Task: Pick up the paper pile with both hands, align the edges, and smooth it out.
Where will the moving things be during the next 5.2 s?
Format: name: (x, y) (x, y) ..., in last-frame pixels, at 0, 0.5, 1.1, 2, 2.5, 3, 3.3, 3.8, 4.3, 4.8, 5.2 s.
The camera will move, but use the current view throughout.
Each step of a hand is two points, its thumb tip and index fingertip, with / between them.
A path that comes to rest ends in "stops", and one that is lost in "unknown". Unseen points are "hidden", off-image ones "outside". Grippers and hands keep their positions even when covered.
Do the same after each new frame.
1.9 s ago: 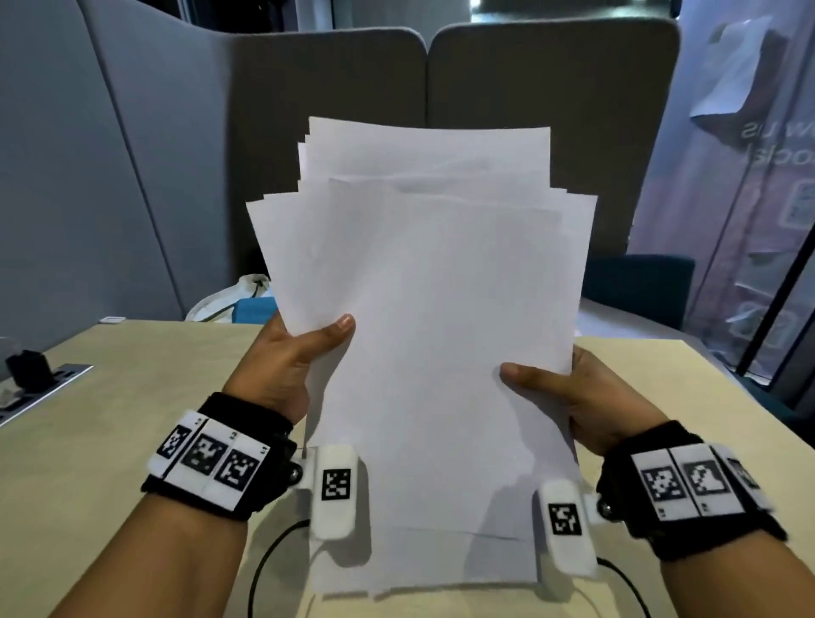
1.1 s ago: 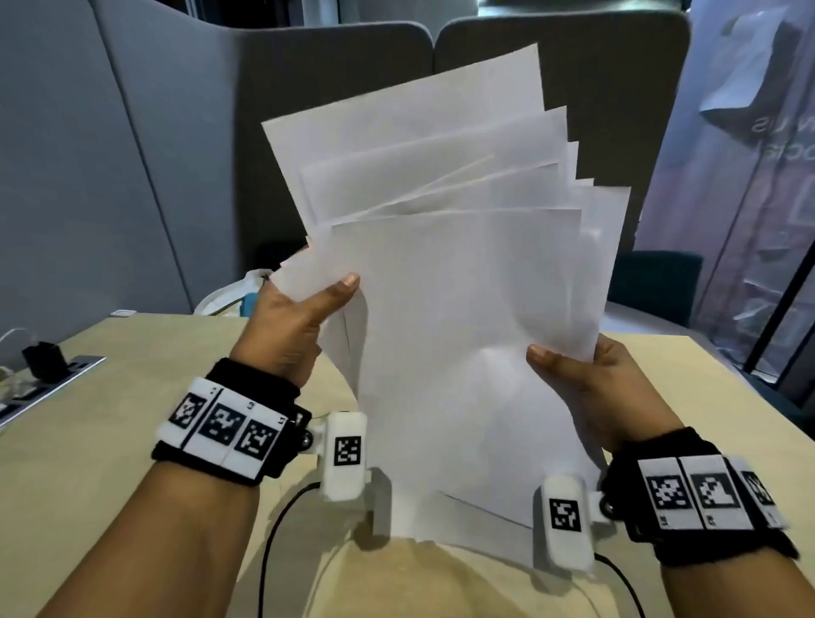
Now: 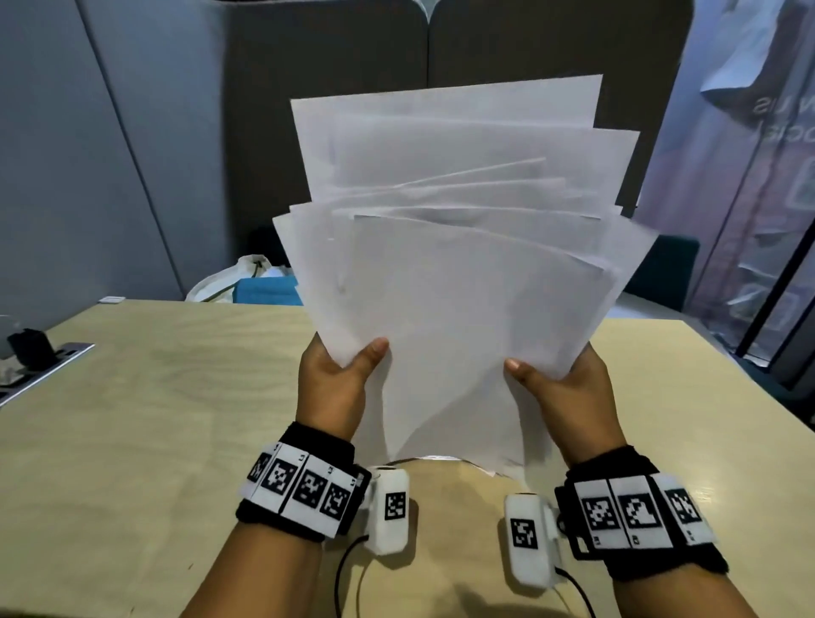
stack of white paper: (458, 274) (453, 289) (451, 281) (460, 324) (471, 292) (459, 320) (460, 320) (460, 330) (469, 336) (459, 352) (467, 352)
left hand: (382, 341)/(369, 312) (394, 340)/(364, 307) (376, 332)/(340, 301) (406, 334)/(349, 293) (390, 312)/(363, 271) (380, 256)/(370, 209) (380, 273)/(353, 248) (383, 305)/(334, 263) (406, 282)/(327, 218) (387, 255)/(370, 222) (401, 283)/(349, 211)
right hand: (509, 358)/(531, 328) (529, 351)/(536, 337) (521, 354)/(528, 325) (525, 341)/(549, 309) (533, 313)/(555, 284) (517, 264)/(550, 212) (524, 278)/(548, 239) (531, 317)/(604, 268) (532, 274)/(650, 195) (526, 270)/(546, 213) (551, 257)/(599, 200)

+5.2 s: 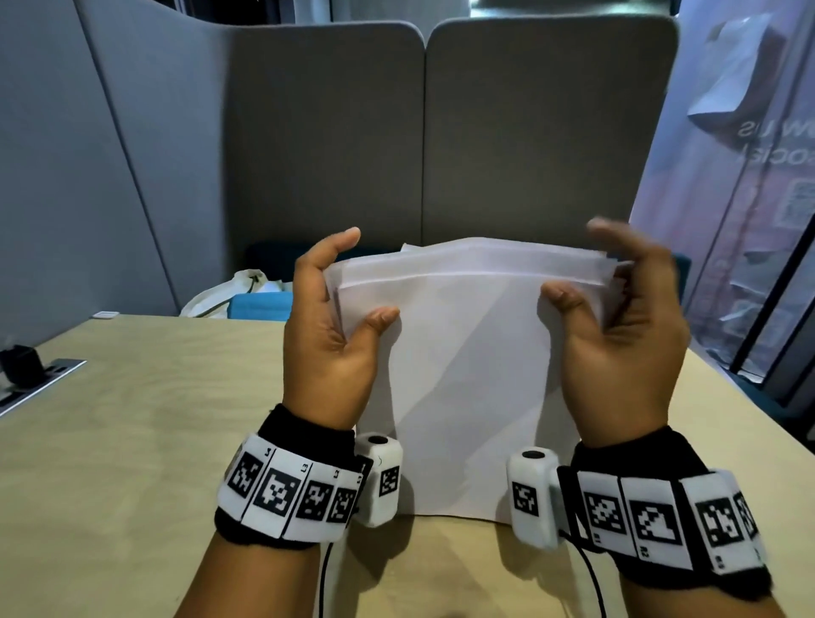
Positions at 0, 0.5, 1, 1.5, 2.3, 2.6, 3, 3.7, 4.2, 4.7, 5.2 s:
stack of white paper: (465, 376) (464, 366) (452, 376) (458, 376) (461, 391) (463, 391) (464, 391) (467, 399) (469, 405) (470, 417) (473, 417)
left hand: (399, 306)/(348, 235) (388, 323)/(329, 260) (392, 365)/(368, 341) (377, 341)/(347, 307) (389, 307)/(349, 267) (379, 309)/(350, 279) (388, 315)/(365, 278) (397, 318)/(358, 281) (401, 310)/(360, 269) (406, 320)/(383, 287) (414, 328)/(343, 291)
right hand: (548, 282)/(594, 227) (524, 374)/(528, 362) (525, 365)/(532, 355) (550, 335)/(565, 316) (541, 314)/(577, 271) (547, 322)/(579, 284) (539, 334)/(568, 291) (541, 346)/(614, 296) (537, 314)/(575, 266) (539, 333)/(563, 290) (543, 345)/(621, 279)

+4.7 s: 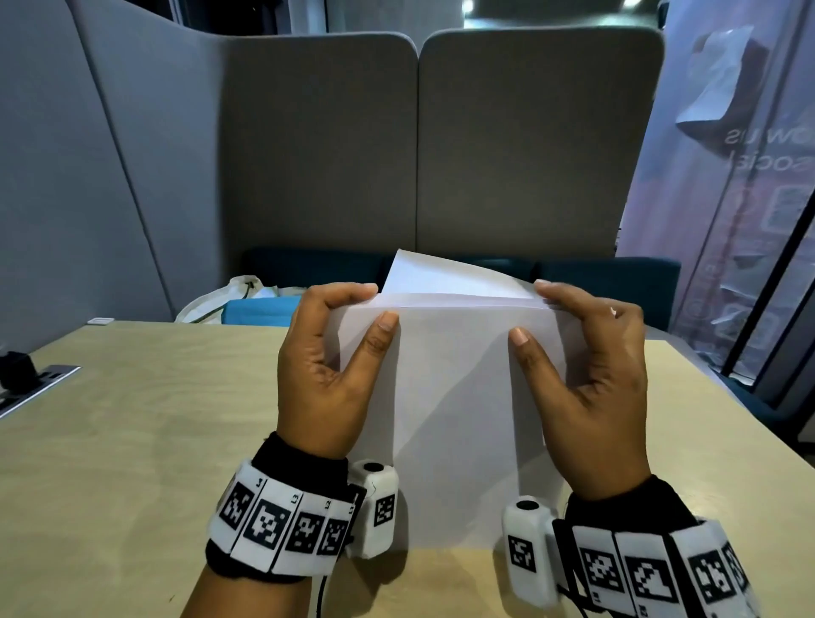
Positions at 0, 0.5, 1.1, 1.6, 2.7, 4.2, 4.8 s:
stack of white paper: (455, 414) (457, 414) (447, 382) (451, 411) (444, 401) (443, 407) (446, 393)
left hand: (392, 321)/(371, 290) (401, 330)/(332, 294) (369, 374)/(353, 354) (370, 345)/(316, 274) (366, 388)/(360, 371) (368, 323)/(352, 291) (357, 380)/(353, 353)
right hand: (521, 334)/(543, 292) (525, 345)/(597, 281) (531, 378)/(518, 366) (534, 345)/(576, 281) (521, 387)/(523, 377) (518, 340)/(533, 293) (522, 391)/(521, 363)

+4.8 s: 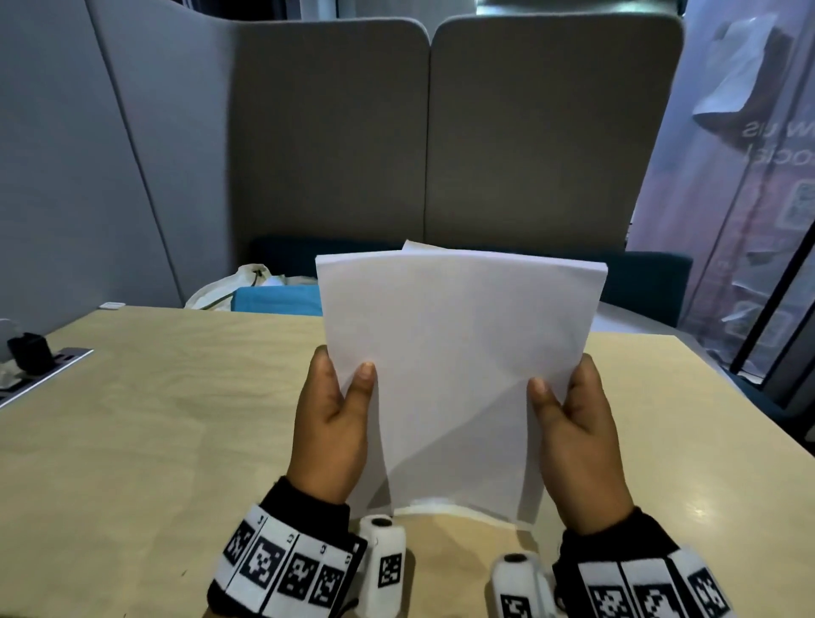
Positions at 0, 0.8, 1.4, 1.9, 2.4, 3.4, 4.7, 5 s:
stack of white paper: (456, 380) (444, 391) (442, 390) (524, 374) (459, 420) (465, 435) (458, 425) (452, 440)
left hand: (368, 364)/(365, 338) (378, 390)/(355, 366) (365, 385)/(355, 366) (414, 347)/(382, 291) (349, 407)/(350, 387) (351, 403)/(318, 343) (330, 400)/(337, 382) (331, 404)/(332, 385)
right hand: (533, 379)/(532, 351) (512, 399)/(518, 377) (517, 393)/(520, 376) (546, 318)/(526, 320) (583, 385)/(608, 342) (579, 411)/(622, 361) (582, 422)/(577, 390) (578, 413)/(571, 395)

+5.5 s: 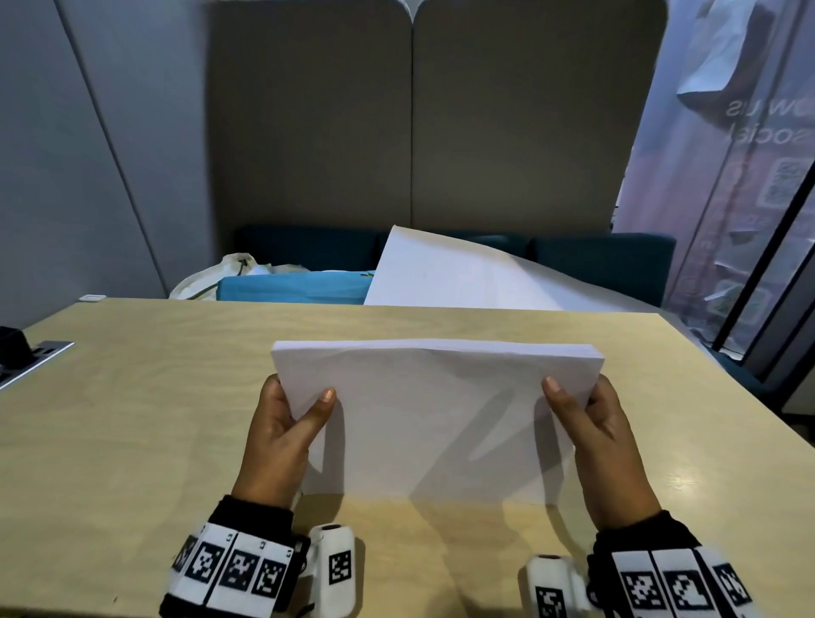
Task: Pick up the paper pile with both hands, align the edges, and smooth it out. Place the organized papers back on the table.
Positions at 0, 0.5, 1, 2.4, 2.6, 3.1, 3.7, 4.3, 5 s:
stack of white paper: (436, 418) (433, 416) (438, 410) (440, 415) (438, 416) (438, 418) (429, 421) (440, 331) (443, 372)
left hand: (328, 391)/(318, 373) (317, 394)/(316, 368) (312, 365)/(310, 357) (323, 400)/(325, 385) (320, 397)/(318, 385) (320, 390)/(321, 372) (323, 391)/(322, 372) (352, 350)/(353, 349) (365, 381)/(359, 367)
right hand: (552, 385)/(548, 367) (541, 394)/(548, 377) (562, 369)/(570, 360) (549, 393)/(548, 378) (545, 398)/(545, 384) (546, 393)/(556, 369) (436, 344)/(440, 348) (523, 345)/(513, 341) (516, 384)/(505, 380)

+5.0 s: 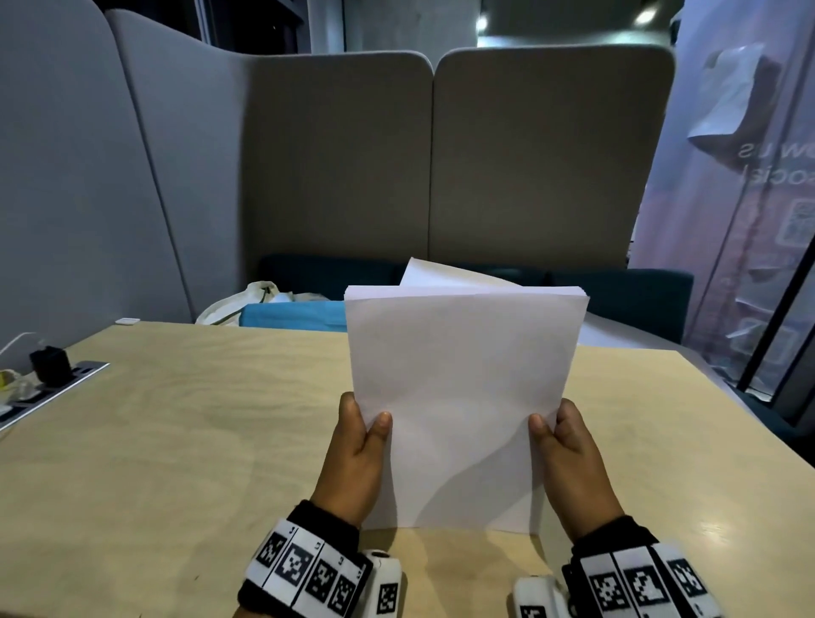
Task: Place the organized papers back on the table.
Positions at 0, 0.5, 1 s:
stack of white paper: (462, 403) (405, 370) (243, 418)
left hand: (387, 409)/(381, 396) (329, 376)/(330, 365) (187, 398)/(173, 402)
right hand: (534, 417)/(522, 413) (471, 375)/(467, 380) (286, 414)/(287, 419)

